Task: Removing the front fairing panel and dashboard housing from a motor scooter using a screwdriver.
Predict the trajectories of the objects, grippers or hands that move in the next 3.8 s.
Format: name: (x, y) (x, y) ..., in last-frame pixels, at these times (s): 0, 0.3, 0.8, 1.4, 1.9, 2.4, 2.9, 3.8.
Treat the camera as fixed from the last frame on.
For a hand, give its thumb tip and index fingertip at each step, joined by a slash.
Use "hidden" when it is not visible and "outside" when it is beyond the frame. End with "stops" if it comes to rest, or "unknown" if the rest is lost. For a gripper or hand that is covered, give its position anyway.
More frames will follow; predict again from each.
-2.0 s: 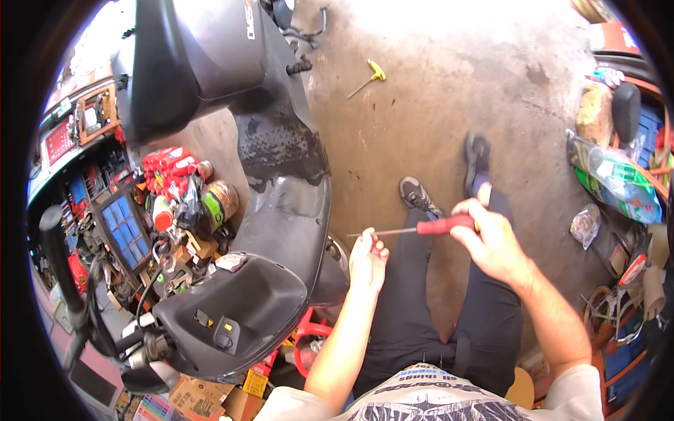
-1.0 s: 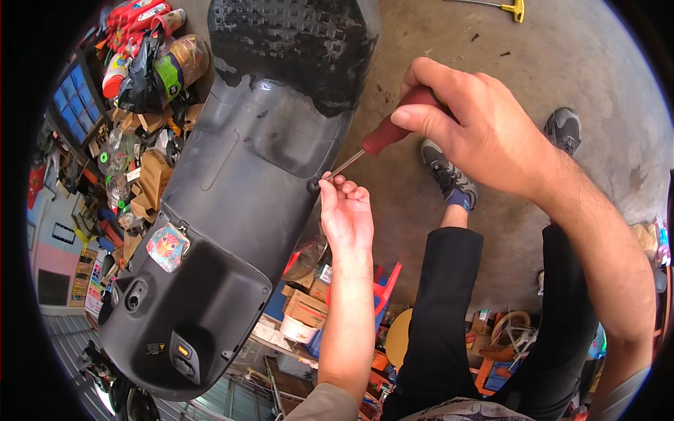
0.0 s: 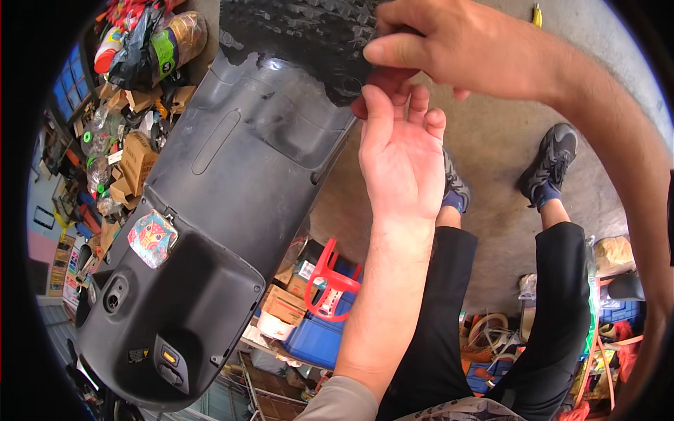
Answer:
red-handled screwdriver: (362, 105) (374, 95) (367, 98) (357, 102) (363, 103) (356, 92) (370, 95) (474, 166)
left hand: (352, 93)/(379, 66) (339, 103)/(360, 79) (339, 111)/(348, 87) (350, 111)/(348, 89) (353, 109)/(351, 89) (332, 172)/(327, 147) (325, 171)/(322, 155) (327, 241)/(332, 232)
right hand: (396, 66)/(395, 54) (433, 59)/(405, 52) (401, 65)/(389, 52) (382, 61)/(387, 60) (380, 52)/(382, 46) (372, 43)/(369, 42) (444, 67)/(439, 59) (589, 133)/(562, 103)

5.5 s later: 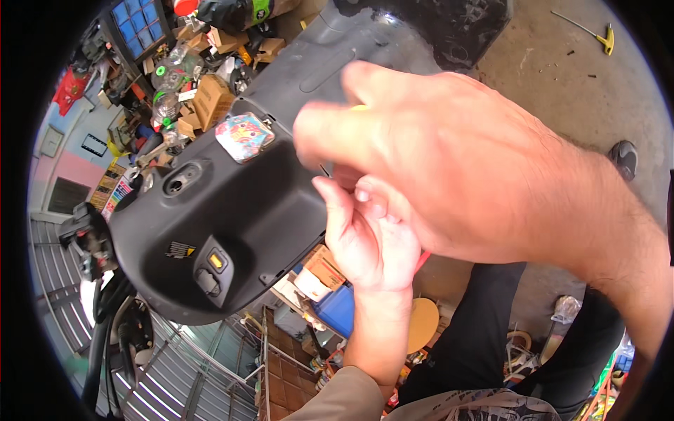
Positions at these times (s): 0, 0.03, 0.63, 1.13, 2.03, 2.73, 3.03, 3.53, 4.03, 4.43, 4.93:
red-handled screwdriver: (371, 148) (366, 150) (373, 139) (374, 159) (367, 177) (372, 184) (376, 192) hidden hidden hidden hidden
scooter handlebar with round dashboard and mirrors: (118, 321) (118, 321) (118, 321) (118, 321) (118, 321) (118, 321) (118, 321) (118, 321) (118, 321) (96, 334) (94, 297)
left hand: (326, 180)/(358, 145) (330, 179)/(364, 137) (339, 174)/(371, 137) (348, 173)/(370, 153) (337, 218)/(329, 206) (345, 212)/(335, 206) (346, 208)/(336, 205) (462, 347)/(463, 350) unknown
right hand: (356, 201)/(382, 174) (362, 182)/(395, 161) (387, 171)/(393, 145) (374, 179)/(380, 157) (377, 178)/(368, 158) (415, 213)/(393, 212) (430, 252)/(415, 265) unknown

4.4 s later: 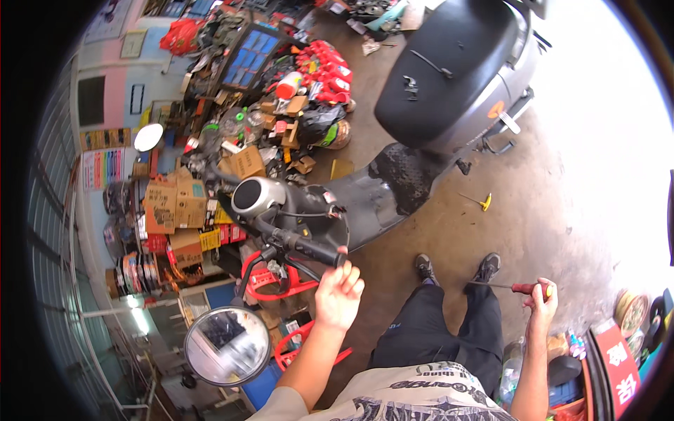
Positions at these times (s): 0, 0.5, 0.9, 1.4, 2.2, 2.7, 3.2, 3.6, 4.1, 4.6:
red-handled screwdriver: (517, 287) (405, 236) (331, 214) (322, 209) (312, 197) (315, 193) (314, 194) (320, 193) (316, 195) (314, 193)
left hand: (337, 269)/(343, 250) (249, 319)/(253, 311) (254, 295)/(255, 289) (294, 225)/(303, 221) (303, 205)/(319, 201) (309, 199)/(320, 195) (315, 205)/(323, 198) (311, 199)/(326, 195) (311, 199)/(320, 193) (312, 196)/(321, 192)
right hand: (537, 284)/(540, 279) (435, 235)/(439, 223) (354, 209)/(358, 200) (336, 194)/(341, 189) (326, 185)/(335, 180) (331, 184)/(326, 175) (326, 180)/(324, 177) (325, 183)/(322, 176) (332, 181)/(331, 182) (328, 176)/(328, 176)

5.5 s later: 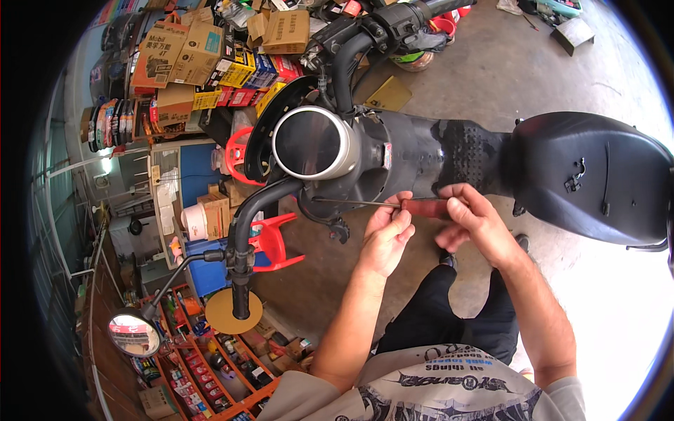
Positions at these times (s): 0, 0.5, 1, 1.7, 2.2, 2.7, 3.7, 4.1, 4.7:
red-handled screwdriver: (409, 206) (411, 205) (440, 213) (528, 266) (513, 297) (507, 276) (321, 254) (286, 197) (267, 162)
colorful owl coin purse: (388, 156) (388, 156) (388, 156) (388, 156) (393, 155) (410, 253) (310, 264) (268, 205) hidden
left hand: (405, 206)/(413, 197) (392, 207)/(399, 190) (360, 211)/(379, 193) (397, 193)/(397, 187) (390, 159)/(396, 159) (412, 253)/(416, 258) (316, 263)/(324, 268) (275, 207)/(281, 211) (264, 168)/(266, 168)
right hand: (448, 217)/(442, 206) (449, 218)/(442, 201) (480, 233)/(476, 214) (545, 291)/(548, 277) (527, 319)/(532, 306) (528, 292)/(530, 280) (325, 255)/(332, 257) (290, 197)/(295, 201) (265, 164)/(271, 167)

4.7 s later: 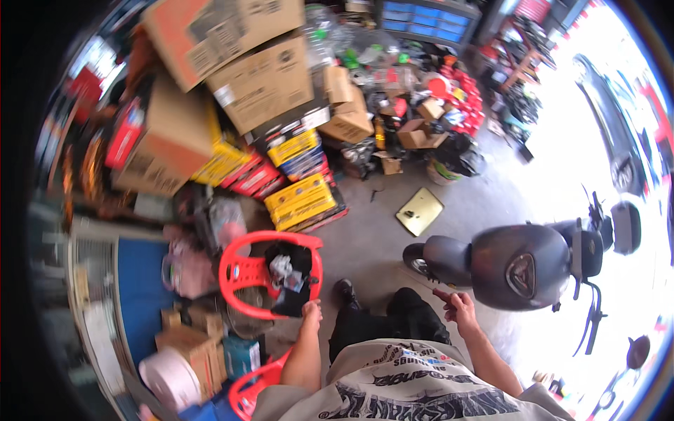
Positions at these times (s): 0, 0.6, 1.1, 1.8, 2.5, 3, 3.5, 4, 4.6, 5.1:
red-handled screwdriver: (438, 293) (446, 270) (420, 266) (438, 216) (465, 237) (437, 245) (481, 200) (520, 211) (554, 217) (550, 198)
scooter handlebar with round dashboard and mirrors: (586, 253) (586, 253) (586, 253) (586, 253) (586, 253) (576, 268) (586, 261) (582, 272) stops
left hand: (315, 301)/(320, 300) (378, 221)/(383, 222) (416, 211)/(415, 214) (374, 174)/(372, 176) (513, 174)/(515, 172) (572, 193)/(574, 195) (569, 221)/(566, 221) (558, 196)/(558, 202) (575, 228)/(569, 230) (550, 192)/(543, 191)
right hand: (456, 294)/(452, 297) (457, 281)/(451, 283) (431, 278)/(425, 279) (445, 224)/(439, 227) (466, 247)/(461, 249) (435, 255)/(432, 256) (482, 212)/(477, 212) (522, 222)/(516, 221) (543, 215)/(539, 221) (551, 181)/(547, 185)

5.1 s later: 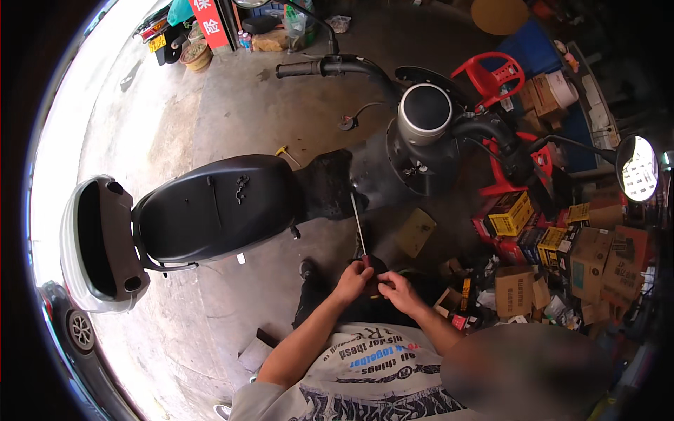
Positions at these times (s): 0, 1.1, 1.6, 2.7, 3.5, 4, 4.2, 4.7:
red-handled screwdriver: (365, 259) (387, 224) (388, 222) (386, 214) stops
left hand: (373, 268)/(374, 268) (374, 231)/(371, 227) (377, 229)/(373, 224) (376, 217)/(373, 220) (368, 218)/(368, 223) (371, 220)/(370, 216) (370, 223)/(369, 219) (376, 221)/(370, 219)
right hand: (382, 282)/(380, 276) (420, 200)/(416, 202) (419, 200)/(415, 202) (411, 200)/(407, 202) stops

